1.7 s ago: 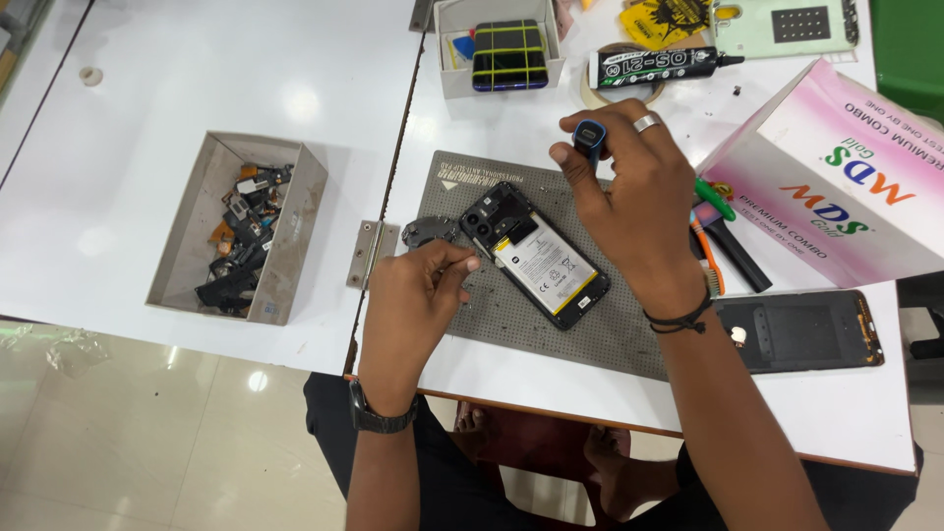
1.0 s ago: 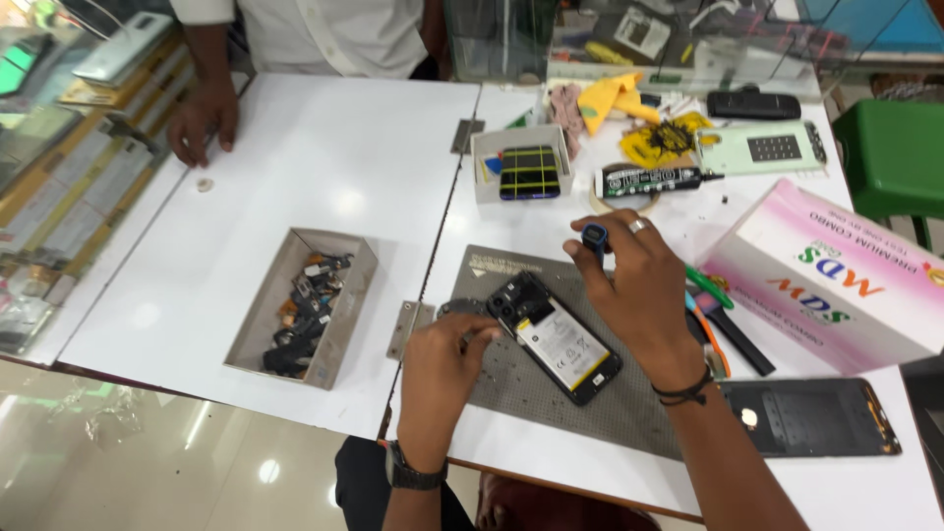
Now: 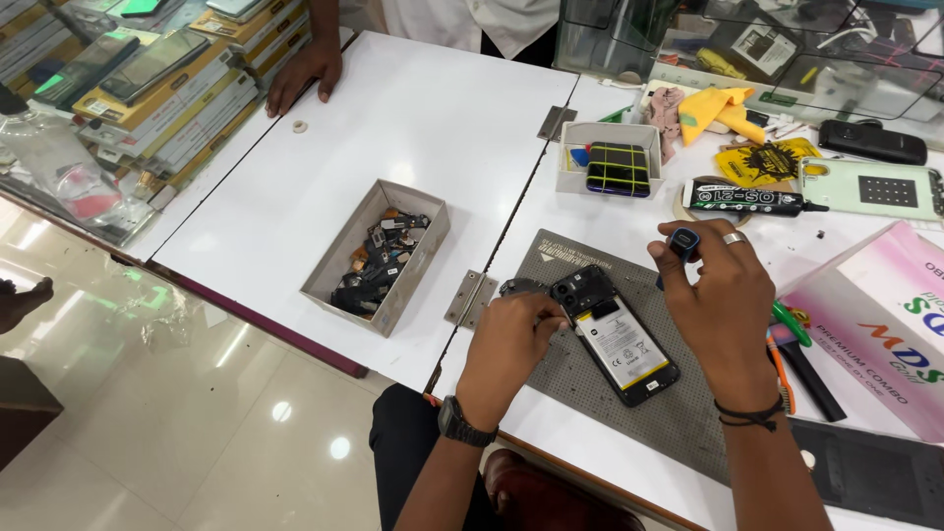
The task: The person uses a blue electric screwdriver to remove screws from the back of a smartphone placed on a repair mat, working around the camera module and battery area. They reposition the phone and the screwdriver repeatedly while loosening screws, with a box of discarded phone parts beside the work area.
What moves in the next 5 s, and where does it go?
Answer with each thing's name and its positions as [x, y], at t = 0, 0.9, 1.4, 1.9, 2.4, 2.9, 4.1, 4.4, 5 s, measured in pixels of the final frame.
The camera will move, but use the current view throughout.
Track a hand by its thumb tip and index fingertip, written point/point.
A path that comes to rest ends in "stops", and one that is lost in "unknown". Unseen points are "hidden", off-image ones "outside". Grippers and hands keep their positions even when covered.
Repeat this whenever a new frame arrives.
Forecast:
blue electric screwdriver: [680, 248] [673, 245] [664, 249] [703, 239] [700, 236] [703, 222] [677, 246] stops
left hand: [562, 321]/[558, 317] [563, 310]/[563, 288] [553, 310]/[553, 305] [543, 291]/[529, 301] [548, 292]/[540, 288] [561, 300]/[553, 298] [556, 299]/[547, 301] [559, 307]/[549, 304] [559, 310]/[555, 301]
right hand: [650, 246]/[664, 233] [647, 241]/[661, 230] [747, 298]/[754, 254] [805, 289]/[806, 251] [787, 269]/[787, 230] [788, 254]/[784, 218] [653, 249]/[673, 224] [652, 252]/[673, 228] [650, 253]/[665, 230]

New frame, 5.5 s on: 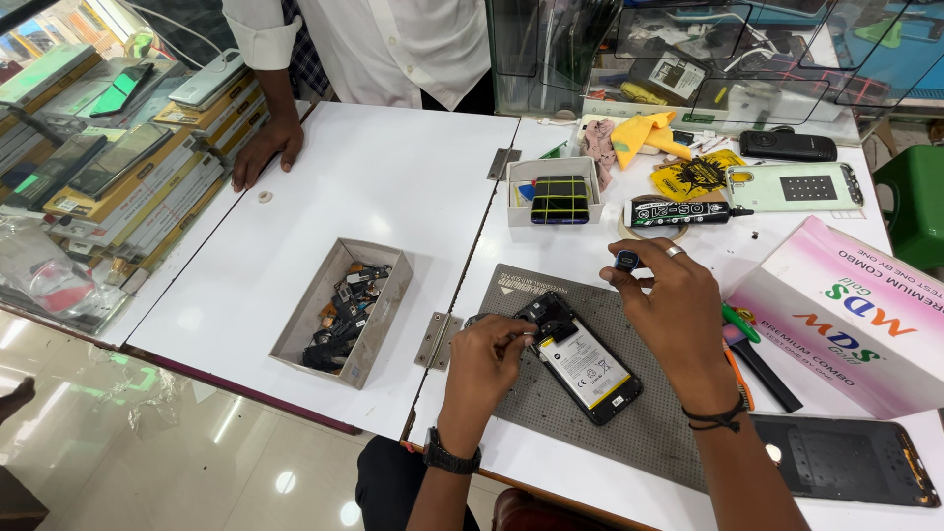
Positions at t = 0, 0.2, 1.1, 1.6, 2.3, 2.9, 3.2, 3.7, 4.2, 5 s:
blue electric screwdriver: [625, 264] [623, 264] [621, 264] [619, 266] [622, 271] [617, 273] [611, 275] [559, 328] [548, 347] [571, 326]
left hand: [529, 338]/[532, 323] [531, 340]/[529, 331] [521, 322]/[528, 320] [518, 329]/[517, 334] [538, 347]/[504, 378] [515, 357]/[509, 360] [502, 339]/[510, 347] [508, 331]/[522, 325] [513, 334]/[522, 335] [530, 345]/[531, 348]
right hand: [605, 271]/[614, 249] [604, 272]/[613, 249] [601, 273]/[610, 250] [599, 272]/[607, 251] [600, 276]/[606, 254] [595, 282]/[602, 260] [592, 284]/[599, 262] [555, 326]/[548, 303] [554, 349]/[531, 323] [540, 315]/[546, 309]

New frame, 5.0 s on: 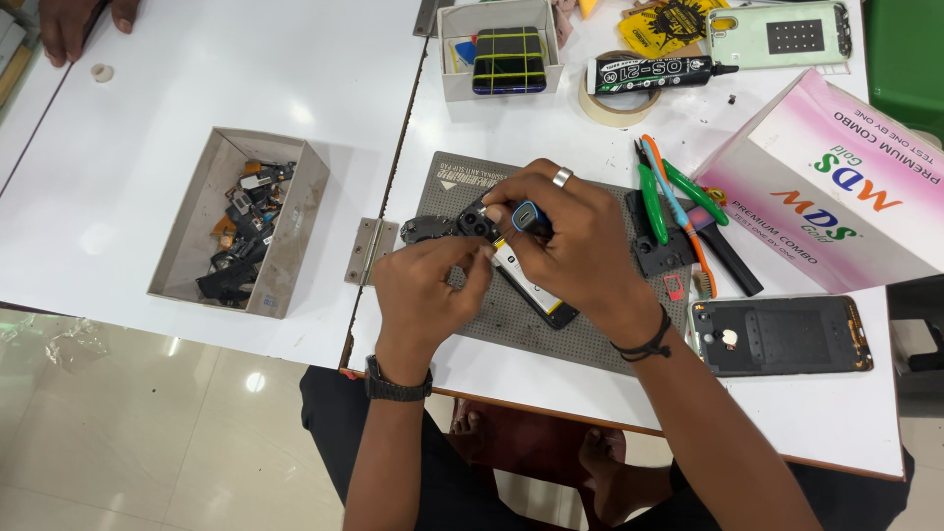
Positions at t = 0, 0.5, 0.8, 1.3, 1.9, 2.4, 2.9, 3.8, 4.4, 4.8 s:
blue electric screwdriver: [527, 220] [514, 228] [515, 234] [528, 244] [509, 262] [517, 252] [671, 165] [633, 136] [602, 135] [601, 139]
left hand: [481, 243]/[482, 246] [498, 273]/[471, 243] [480, 245]/[474, 236] [470, 269]/[478, 273] [415, 228]/[409, 227] [428, 240]/[422, 229] [442, 238]/[438, 226] [488, 292]/[486, 293] [497, 230]/[495, 230] [499, 215]/[495, 215]
right hand: [491, 210]/[497, 202] [483, 232]/[489, 219] [478, 247]/[484, 229] [478, 267]/[483, 265] [489, 275]/[487, 265] [482, 267]/[487, 252] [623, 123]/[622, 125] [590, 115]/[600, 116] [549, 150]/[613, 84] [569, 149]/[614, 89]

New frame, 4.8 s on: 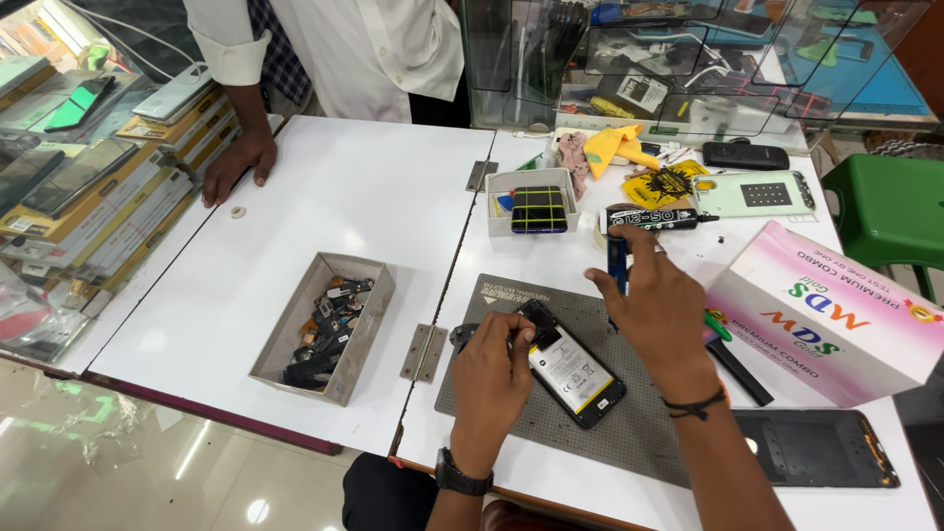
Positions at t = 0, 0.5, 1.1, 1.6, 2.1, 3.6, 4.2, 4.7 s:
blue electric screwdriver: [617, 268] [621, 262] [585, 272] [578, 278] [585, 276] [539, 299] [553, 284] [558, 279]
left hand: [530, 330]/[526, 330] [526, 330]/[522, 331] [521, 331]/[518, 332] [520, 333]/[518, 334] [520, 337]/[520, 337] [516, 346]/[515, 339] [515, 349]/[509, 329] [517, 341]/[506, 329]
right hand: [589, 276]/[624, 231] [613, 274]/[644, 213] [576, 291]/[633, 225] [571, 294]/[623, 225] [579, 295]/[639, 223] [539, 314]/[553, 262] [550, 292]/[582, 242] [549, 292]/[593, 241]

